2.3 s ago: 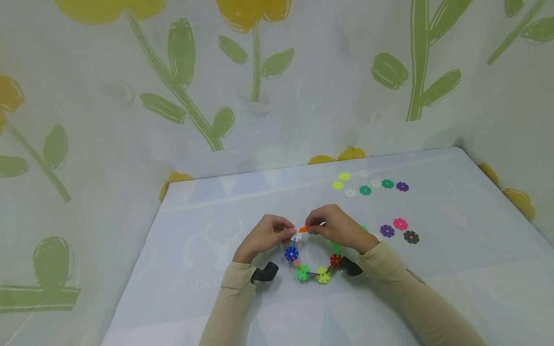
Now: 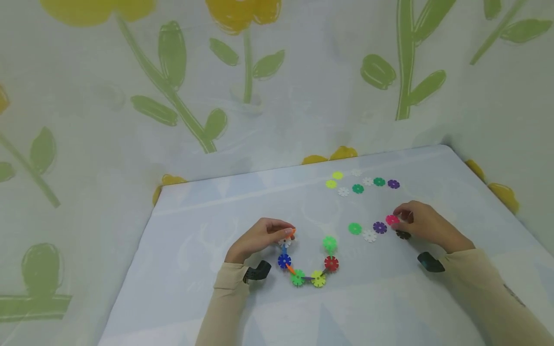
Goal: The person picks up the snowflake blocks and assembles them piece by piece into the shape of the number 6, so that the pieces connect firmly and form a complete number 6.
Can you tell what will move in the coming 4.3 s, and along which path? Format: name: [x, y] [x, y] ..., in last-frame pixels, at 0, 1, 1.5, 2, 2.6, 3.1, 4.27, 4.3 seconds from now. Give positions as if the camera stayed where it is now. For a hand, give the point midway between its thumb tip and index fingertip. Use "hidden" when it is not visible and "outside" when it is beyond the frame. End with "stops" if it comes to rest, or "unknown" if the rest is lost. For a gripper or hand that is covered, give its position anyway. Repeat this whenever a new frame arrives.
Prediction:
orange snowflake block: [293, 234] [293, 234] [293, 234] [293, 234] [292, 234] [291, 235] [285, 242] [285, 242]
pink snowflake block: [392, 220] [361, 208] [324, 206] [304, 220] [298, 226] [297, 227] [290, 234] [290, 234]
right hand: [394, 224] [361, 208] [325, 205] [305, 220] [299, 225] [298, 226] [312, 213] [314, 211]

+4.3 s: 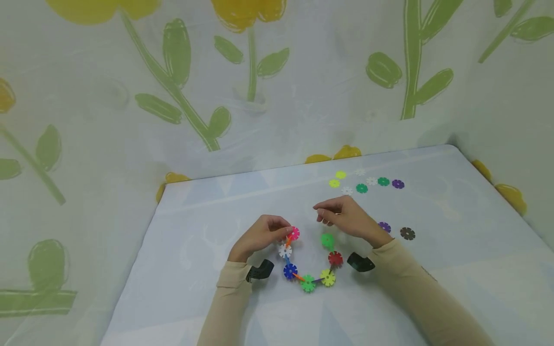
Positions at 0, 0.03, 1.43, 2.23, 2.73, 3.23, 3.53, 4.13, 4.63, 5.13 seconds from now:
purple snowflake block: [384, 227] [384, 227] [377, 221] [314, 216] [304, 230] [300, 233] [301, 233] [303, 231] [302, 230] [298, 231]
right hand: [315, 212] [318, 210] [374, 223] [316, 218] [305, 233] [302, 237] [302, 237] [304, 235] [317, 218] [351, 220]

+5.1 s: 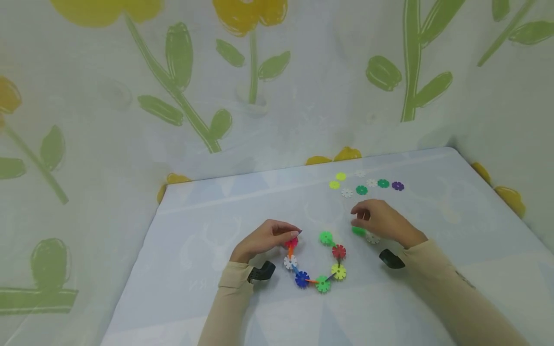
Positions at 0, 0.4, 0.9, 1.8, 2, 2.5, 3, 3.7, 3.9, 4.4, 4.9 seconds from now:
light green snowflake block: [358, 231] [358, 230] [351, 226] [316, 219] [311, 222] [307, 228] [305, 230] stops
right hand: [351, 222] [356, 234] [348, 224] [314, 217] [310, 222] [306, 227] [304, 229] [306, 224] [320, 214] [382, 218] [406, 238]

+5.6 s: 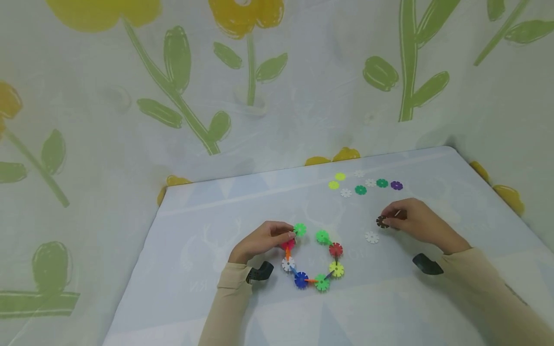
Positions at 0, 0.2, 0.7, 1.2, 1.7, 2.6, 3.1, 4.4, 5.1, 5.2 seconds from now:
brown snowflake block: [383, 221] [364, 214] [327, 212] [312, 224] stops
right hand: [382, 222] [367, 218] [331, 216] [315, 229] [313, 233] stops

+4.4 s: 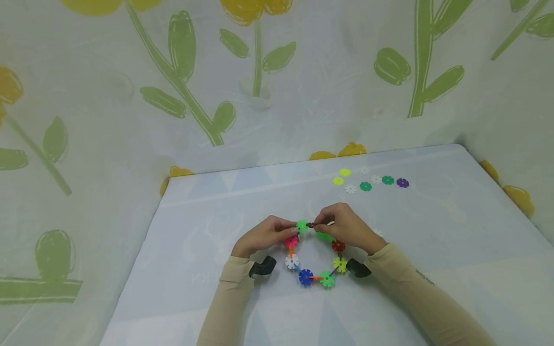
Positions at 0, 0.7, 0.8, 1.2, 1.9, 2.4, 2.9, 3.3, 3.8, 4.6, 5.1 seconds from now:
orange snowflake block: [291, 251] [292, 249] [292, 249] [292, 251] [295, 257] stops
white snowflake block: [378, 233] [378, 233] [378, 233] [378, 233] [378, 233] hidden hidden hidden hidden [377, 233] [331, 213]
right hand: [313, 230] [314, 230] [315, 230] [315, 229] [310, 231] [319, 221] [321, 226] [319, 225] [327, 224] [373, 233] [331, 212]

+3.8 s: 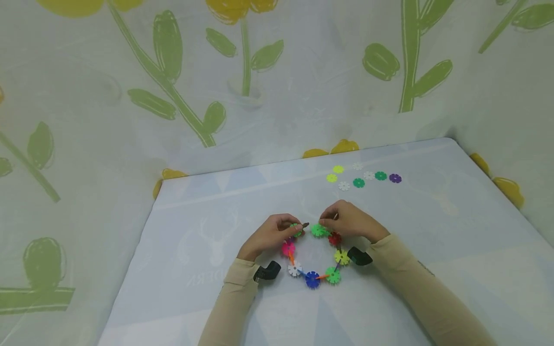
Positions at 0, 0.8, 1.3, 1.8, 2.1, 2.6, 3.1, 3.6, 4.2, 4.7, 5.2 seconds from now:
white snowflake block: hidden [369, 230] [323, 211] [312, 220] [310, 222] stops
right hand: [320, 222] [367, 230] [324, 210] [313, 218] [310, 220] [308, 221] [307, 217] [314, 232] [315, 227] stops

